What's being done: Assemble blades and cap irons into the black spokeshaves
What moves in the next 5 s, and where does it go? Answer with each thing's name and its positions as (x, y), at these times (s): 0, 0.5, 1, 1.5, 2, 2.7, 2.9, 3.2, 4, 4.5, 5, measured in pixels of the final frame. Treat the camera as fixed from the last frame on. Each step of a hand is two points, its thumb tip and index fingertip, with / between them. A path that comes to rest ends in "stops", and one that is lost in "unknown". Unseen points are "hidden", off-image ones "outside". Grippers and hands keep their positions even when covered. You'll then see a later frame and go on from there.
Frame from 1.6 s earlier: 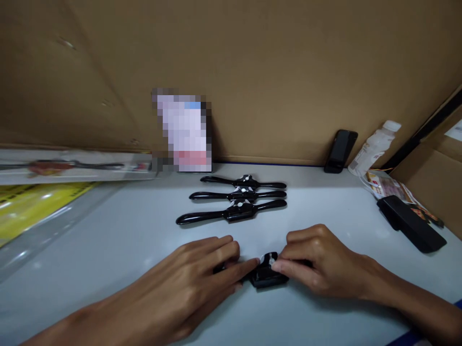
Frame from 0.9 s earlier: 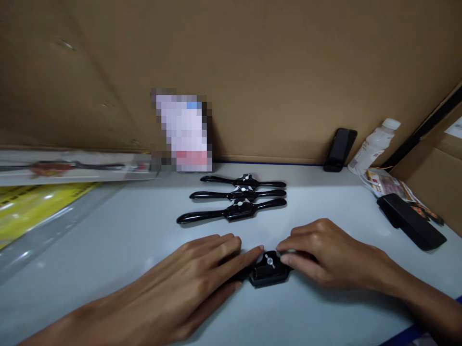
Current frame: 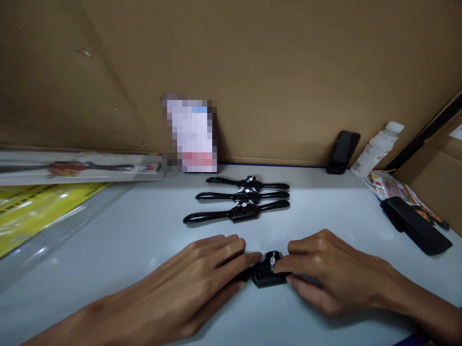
left hand: (237, 269)/(262, 265) (241, 271)/(248, 280) (240, 271)/(254, 274) (246, 275)/(266, 257) (247, 276)/(266, 259) (246, 274)/(261, 266) (248, 273)/(262, 264) (247, 274)/(260, 267) (246, 272)/(255, 270) (245, 272)/(248, 282) (245, 271)/(241, 289)
right hand: (293, 279)/(280, 283) (272, 266)/(274, 262) (265, 267)/(278, 271) (292, 273)/(278, 260) (288, 270)/(280, 267) (287, 272)/(280, 266) (286, 272)/(280, 267) (287, 272)/(280, 266) (297, 265)/(289, 272) (299, 265)/(288, 275) (300, 264)/(285, 279)

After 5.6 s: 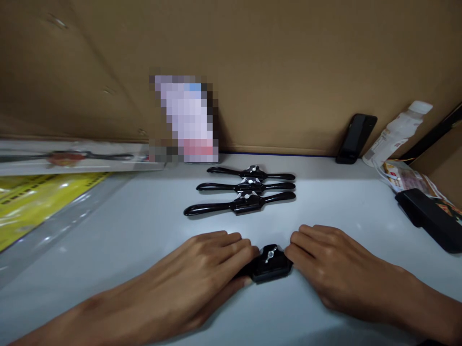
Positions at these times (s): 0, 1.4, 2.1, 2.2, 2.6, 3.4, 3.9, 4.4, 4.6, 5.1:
black spokeshave: (271, 264) (271, 263) (271, 262) (271, 262) (271, 262) (267, 256) (265, 243) (264, 238) stops
left hand: (249, 266)/(250, 275) (251, 267)/(269, 259) (252, 265)/(265, 256) (252, 266)/(265, 256) (253, 267)/(266, 255) (253, 264)/(263, 246) (254, 251)/(257, 241) (243, 217)/(243, 215) (227, 200)/(223, 200) (217, 189)/(222, 176)
right hand: (309, 258)/(293, 268) (308, 256)/(284, 259) (302, 254)/(285, 257) (301, 254)/(286, 258) (301, 254)/(289, 259) (288, 254)/(282, 247) (281, 244)/(276, 226) (288, 210)/(293, 210) (306, 192)/(309, 197) (325, 182)/(325, 186)

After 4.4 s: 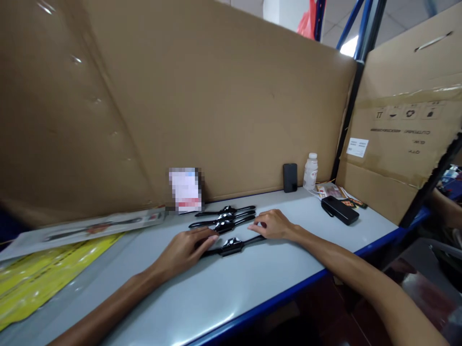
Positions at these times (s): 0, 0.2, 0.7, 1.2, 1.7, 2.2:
left hand: (217, 236)/(219, 240) (206, 229)/(203, 236) (199, 227)/(202, 221) (199, 227)/(201, 221) (200, 227)/(203, 222) (220, 232)/(219, 214)
right hand: (249, 227)/(255, 228) (260, 212)/(266, 218) (274, 204)/(279, 208) (276, 204)/(279, 207) (278, 204)/(280, 207) (274, 206)/(277, 209)

